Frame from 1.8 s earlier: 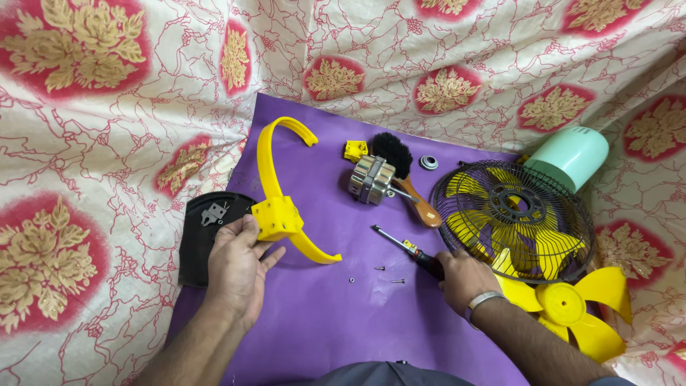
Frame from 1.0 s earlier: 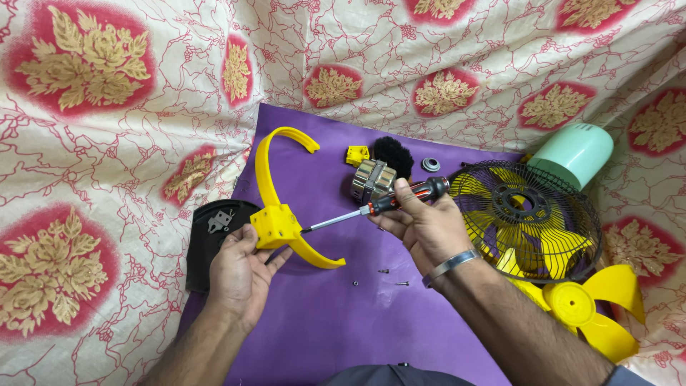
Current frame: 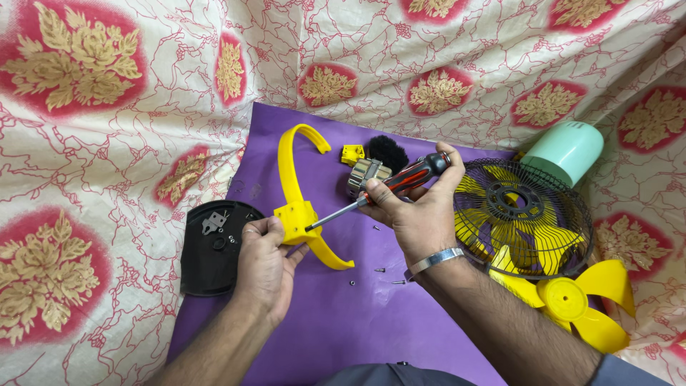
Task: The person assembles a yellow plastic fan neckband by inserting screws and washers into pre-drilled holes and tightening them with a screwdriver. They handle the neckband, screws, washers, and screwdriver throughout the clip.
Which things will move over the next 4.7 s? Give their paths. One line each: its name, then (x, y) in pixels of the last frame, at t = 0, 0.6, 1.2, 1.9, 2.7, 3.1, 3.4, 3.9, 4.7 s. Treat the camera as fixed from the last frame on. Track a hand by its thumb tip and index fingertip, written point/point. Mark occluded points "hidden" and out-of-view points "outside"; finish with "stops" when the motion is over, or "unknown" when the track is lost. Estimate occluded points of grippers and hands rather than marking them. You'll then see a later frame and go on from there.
yellow curved plastic fan neckband: (296, 216) (308, 182) (309, 183) (306, 184) (366, 217) (373, 227) (373, 236) (373, 238) (306, 209)
screwdriver with black and red handle: (377, 193) (400, 205) (388, 226) (371, 243) (400, 210) (402, 229) (403, 239) (401, 238) (359, 208)
left hand: (276, 218)/(278, 218) (291, 184)/(294, 189) (293, 178)/(290, 184) (286, 176)/(285, 183) (330, 219)/(334, 219) (349, 242)/(351, 231) (360, 252)/(353, 233) (364, 263)/(363, 226) (310, 233)/(291, 223)
right hand: (374, 186)/(431, 148) (406, 192)/(461, 189) (412, 229)/(417, 229) (388, 269)/(387, 254) (364, 253)/(372, 238) (373, 263)/(371, 249) (387, 254)/(376, 250) (385, 255)/(374, 247) (349, 210)/(344, 220)

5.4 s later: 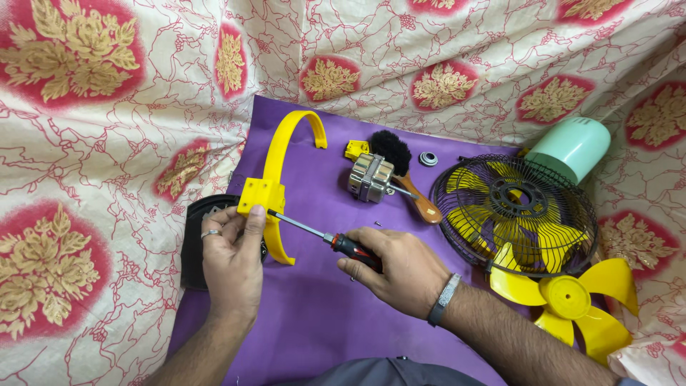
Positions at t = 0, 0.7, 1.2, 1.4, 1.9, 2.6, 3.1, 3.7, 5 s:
screwdriver with black and red handle: (334, 240) (334, 234) (338, 236) (341, 225) (340, 239) (341, 240) (348, 234) stops
left hand: (256, 214)/(243, 210) (259, 208)/(245, 209) (264, 206)/(250, 207) (262, 205)/(248, 207) (265, 204)/(253, 205) (270, 204)/(257, 203) (275, 204)/(260, 204) stops
right hand: (341, 266)/(347, 245) (350, 257)/(345, 232) (363, 269)/(370, 249) (363, 245)/(357, 216) (364, 270)/(367, 247) (358, 255)/(371, 254) (363, 261)/(367, 229) (363, 257)/(380, 237) (374, 240)/(380, 243)

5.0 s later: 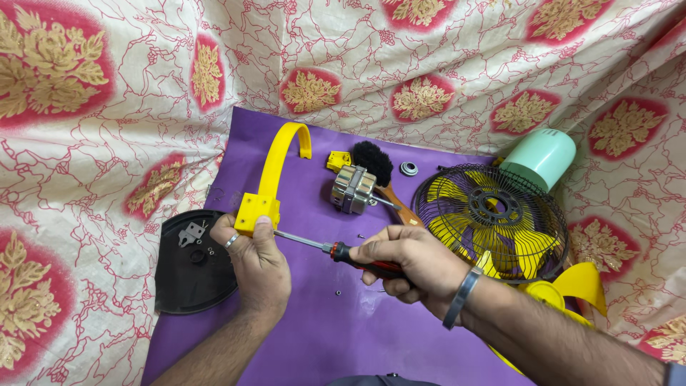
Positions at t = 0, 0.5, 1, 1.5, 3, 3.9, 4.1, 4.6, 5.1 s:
right hand: (362, 256)/(368, 258) (351, 275)/(366, 251) (353, 283)/(370, 266) (360, 249)/(373, 264) (365, 262)/(362, 267) (365, 283)/(373, 265) (365, 272)/(373, 247) (356, 294)/(364, 268) (356, 267)/(359, 265)

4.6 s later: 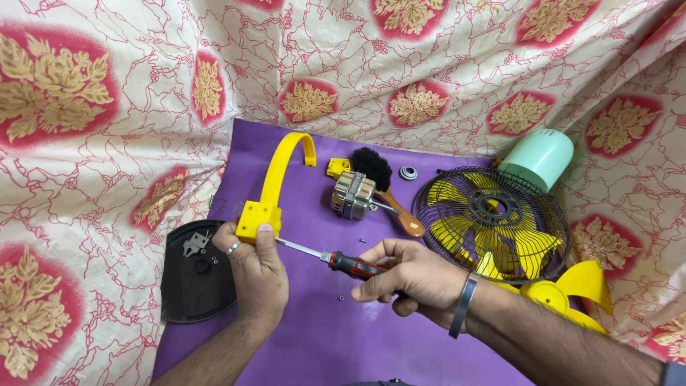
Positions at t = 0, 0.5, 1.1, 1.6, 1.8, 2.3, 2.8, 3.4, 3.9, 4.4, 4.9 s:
yellow curved plastic fan neckband: (263, 213) (267, 213) (258, 213) (265, 210) (261, 208) (236, 211) (227, 216) (329, 260) (327, 270) (330, 284) (310, 268)
screwdriver with black and red handle: (334, 259) (340, 258) (332, 252) (339, 256) (334, 248) (304, 248) (296, 232) (405, 264) (405, 282) (380, 308) (374, 292)
left hand: (267, 228)/(249, 225) (271, 226)/(252, 225) (261, 227)/(241, 227) (268, 228)/(246, 226) (260, 226)/(243, 226) (219, 224)/(218, 226) (203, 227)/(209, 230) (330, 293)/(309, 249) (325, 302)/(309, 261) (322, 318)/(323, 272) (323, 295)/(297, 265)
right hand: (354, 295)/(361, 270) (354, 269)/(357, 266) (349, 277)/(352, 246) (354, 285)/(370, 269) (351, 276)/(363, 254) (331, 277)/(334, 253) (321, 244)/(325, 234) (437, 280)/(434, 280) (440, 300)/(429, 292) (404, 333)/(392, 302) (394, 310)/(387, 286)

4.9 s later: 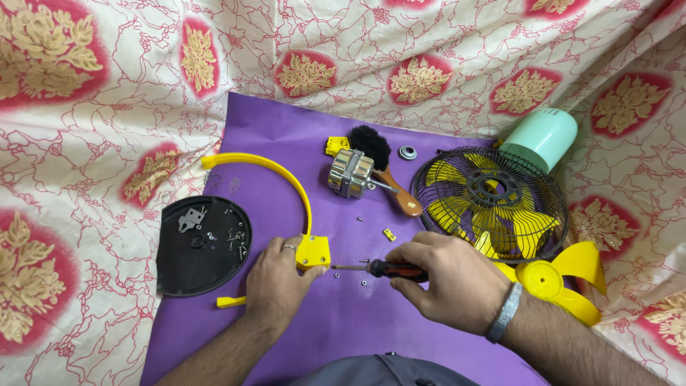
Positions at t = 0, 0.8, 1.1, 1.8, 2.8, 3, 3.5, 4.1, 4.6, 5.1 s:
yellow curved plastic fan neckband: (311, 244) (315, 245) (315, 244) (316, 242) (292, 186) (234, 168) (260, 180) (308, 216) (263, 211) (242, 221)
screwdriver with black and red handle: (376, 268) (352, 236) (347, 229) (345, 248) (398, 240) (373, 243) (376, 245) (413, 254) (379, 242) (337, 239)
left hand: (323, 271)/(298, 241) (326, 269)/(302, 245) (326, 270)/(303, 244) (325, 269)/(305, 244) (318, 212)/(283, 174) (267, 186)/(228, 159) (283, 203)/(264, 170) (333, 244)/(307, 207) (294, 240)/(261, 198) (230, 208)/(238, 203)
right hand: (396, 286)/(389, 263) (373, 234)/(363, 227) (366, 219)/(354, 215) (365, 261)/(354, 247) (397, 257)/(400, 268) (371, 264)/(377, 268) (376, 269)/(380, 268) (414, 272)/(412, 265) (389, 266)/(388, 240) (358, 262)/(348, 235)

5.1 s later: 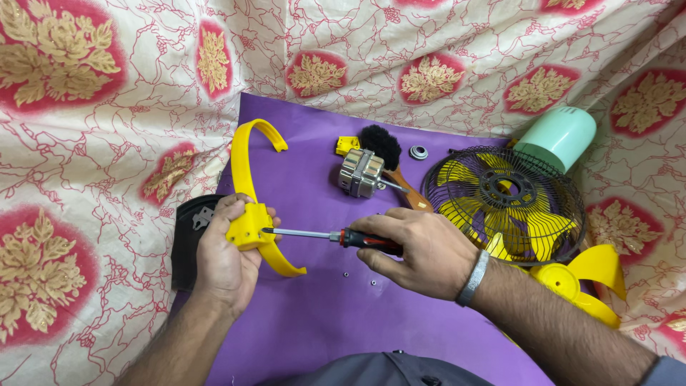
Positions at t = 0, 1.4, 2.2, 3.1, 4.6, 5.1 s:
yellow curved plastic fan neckband: (251, 220) (241, 224) (251, 216) (267, 210) stops
screwdriver with black and red handle: (343, 237) (329, 231) (327, 240) (339, 235) stops
left hand: (238, 207)/(247, 202) (225, 210)/(238, 207) (238, 202)/(247, 202) (255, 196)/(261, 199) (257, 194)/(264, 199) (259, 193)/(266, 198)
right hand: (363, 260)/(354, 233) (352, 252)/(336, 228) (347, 265)/(349, 236) (362, 264)/(354, 237) (354, 263)/(359, 242) (368, 258)/(372, 228)

